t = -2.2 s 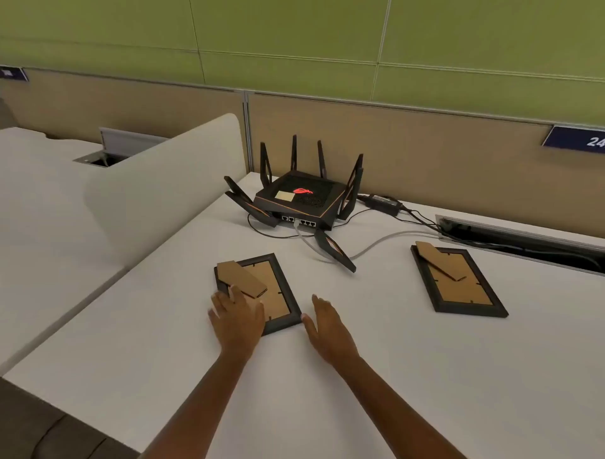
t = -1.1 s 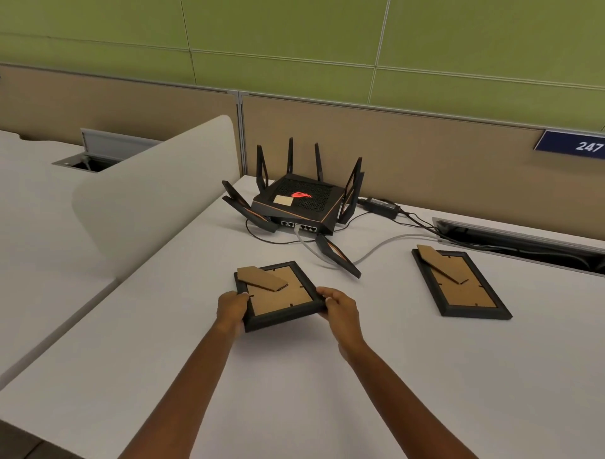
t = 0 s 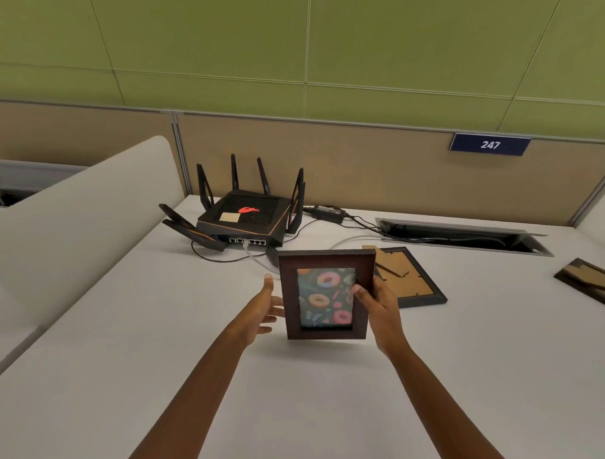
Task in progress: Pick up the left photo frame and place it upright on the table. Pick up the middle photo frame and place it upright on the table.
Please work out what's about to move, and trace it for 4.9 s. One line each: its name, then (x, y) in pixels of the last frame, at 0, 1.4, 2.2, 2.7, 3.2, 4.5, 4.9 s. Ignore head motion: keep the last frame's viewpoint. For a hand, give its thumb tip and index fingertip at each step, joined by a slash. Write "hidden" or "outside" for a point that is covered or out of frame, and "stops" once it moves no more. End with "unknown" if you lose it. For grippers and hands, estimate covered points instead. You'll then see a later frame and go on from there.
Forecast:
photo frame with donut picture: (326, 295) (327, 306) (304, 307) stops
photo frame with flower picture: (406, 276) (406, 276) (406, 276) (408, 278) (430, 279) (460, 284) (433, 294)
left hand: (268, 276)/(291, 305) (294, 242)/(278, 232) (416, 291)/(388, 283) (396, 292)/(389, 293) (414, 291)/(417, 292) (404, 262)/(414, 284) (383, 268)/(403, 281)
right hand: (352, 286)/(351, 279) (367, 288)/(365, 279) (441, 300)/(448, 288) (446, 297)/(441, 288) (477, 298)/(466, 283) (491, 285)/(486, 273) (463, 292)/(458, 281)

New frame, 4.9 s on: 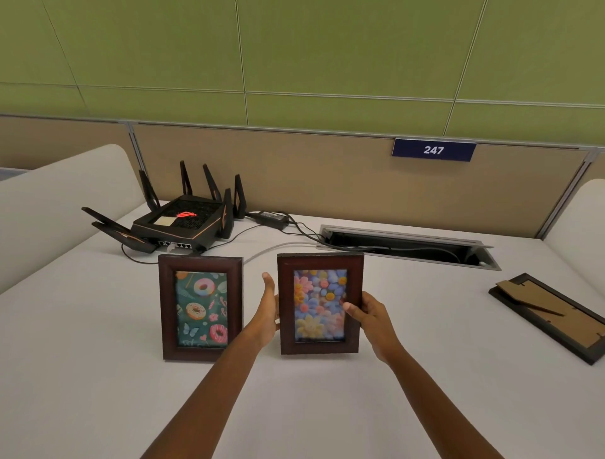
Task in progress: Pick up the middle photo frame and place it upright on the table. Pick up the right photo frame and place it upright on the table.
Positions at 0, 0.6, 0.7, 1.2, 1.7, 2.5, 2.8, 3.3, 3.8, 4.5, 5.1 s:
photo frame with birthday picture: (553, 316) (553, 316) (553, 316) (553, 316) (553, 316) (553, 316) (553, 316) (553, 316) (553, 317) (568, 322) (586, 322)
left hand: (265, 274)/(298, 289) (266, 275)/(295, 286) (266, 275)/(289, 286) (332, 290)/(305, 261) (401, 376)/(384, 339) (444, 375)/(424, 340) (514, 381)/(487, 350) (576, 341)/(547, 342) (545, 310)/(548, 333) (570, 345)/(555, 343) (568, 321)/(560, 319)
right hand: (343, 302)/(342, 292) (336, 301)/(335, 294) (336, 302)/(336, 295) (371, 326)/(371, 319) (411, 350)/(417, 334) (476, 372)/(484, 354) (554, 376)/(559, 360) outside outside outside outside

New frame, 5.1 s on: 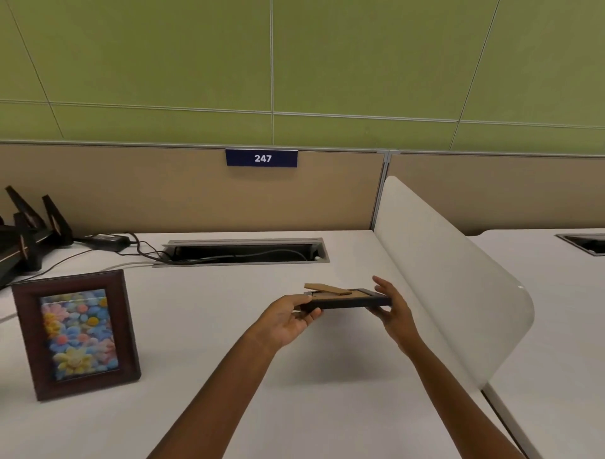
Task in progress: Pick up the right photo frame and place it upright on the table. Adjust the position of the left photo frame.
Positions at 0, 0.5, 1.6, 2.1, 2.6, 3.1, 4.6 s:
photo frame with birthday picture: (346, 298) (288, 297) (218, 312) stops
left hand: (314, 302)/(315, 300) (226, 284)/(251, 311) (176, 297)/(207, 302) (179, 327)/(195, 327) (184, 380)/(174, 351) (178, 396)/(172, 361) outside
right hand: (370, 306)/(373, 283) (314, 297)/(313, 288) (246, 302)/(248, 291) (250, 332)/(261, 321) (259, 373)/(283, 356) (232, 399)/(259, 374) outside

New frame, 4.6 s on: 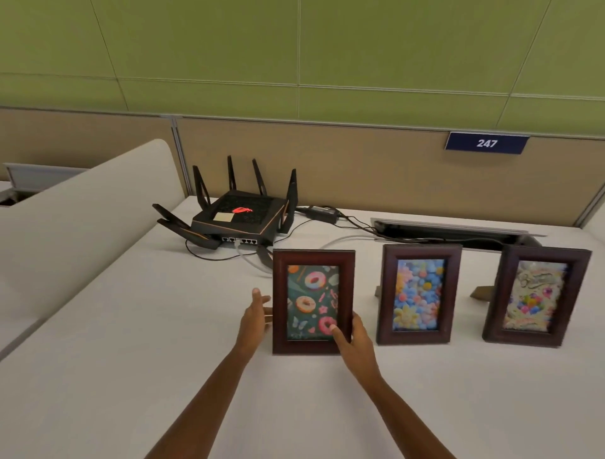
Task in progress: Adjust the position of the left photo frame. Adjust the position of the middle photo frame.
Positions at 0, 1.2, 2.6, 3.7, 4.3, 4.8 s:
photo frame with donut picture: (313, 302) (207, 256) (192, 251) stops
photo frame with flower picture: (419, 294) (419, 294) (419, 294) (419, 294) (417, 294) (410, 271)
left hand: (253, 291)/(273, 302) (162, 241)/(197, 244) (233, 260)/(229, 241) (380, 297)/(370, 284) (381, 314)/(376, 306) (375, 284)/(371, 281)
right hand: (332, 325)/(340, 310) (219, 268)/(223, 254) (265, 278)/(274, 261) (450, 279)/(464, 261) (431, 293)/(421, 292) (423, 275)/(419, 270)

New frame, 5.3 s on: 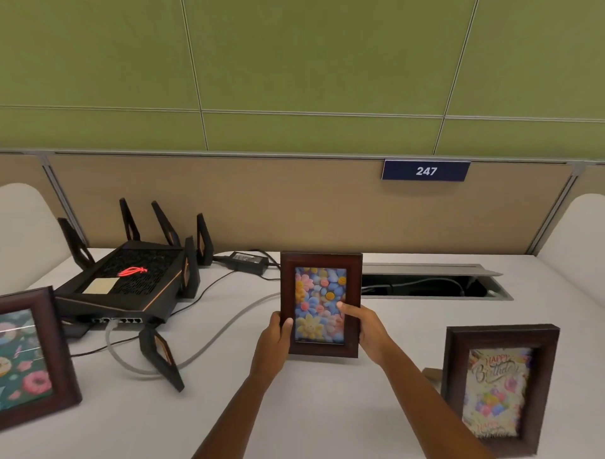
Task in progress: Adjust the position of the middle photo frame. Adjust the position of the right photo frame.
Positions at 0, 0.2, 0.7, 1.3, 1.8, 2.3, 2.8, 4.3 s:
photo frame with birthday picture: (496, 392) (496, 392) (496, 392) (496, 392) (496, 392) (496, 392) (471, 382) (561, 309)
left hand: (286, 317)/(286, 316) (288, 314)/(287, 314) (295, 328)/(291, 327) (303, 375)/(279, 349) (352, 400)/(327, 373) (450, 401)/(426, 371) (443, 417)/(424, 392) (531, 324)/(517, 319)
right hand: (335, 306)/(333, 302) (334, 302)/(333, 299) (336, 313)/(338, 305) (343, 382)/(362, 358) (391, 425)/(381, 382) (594, 397)/(584, 372) (524, 394)/(501, 382) (593, 318)/(578, 311)

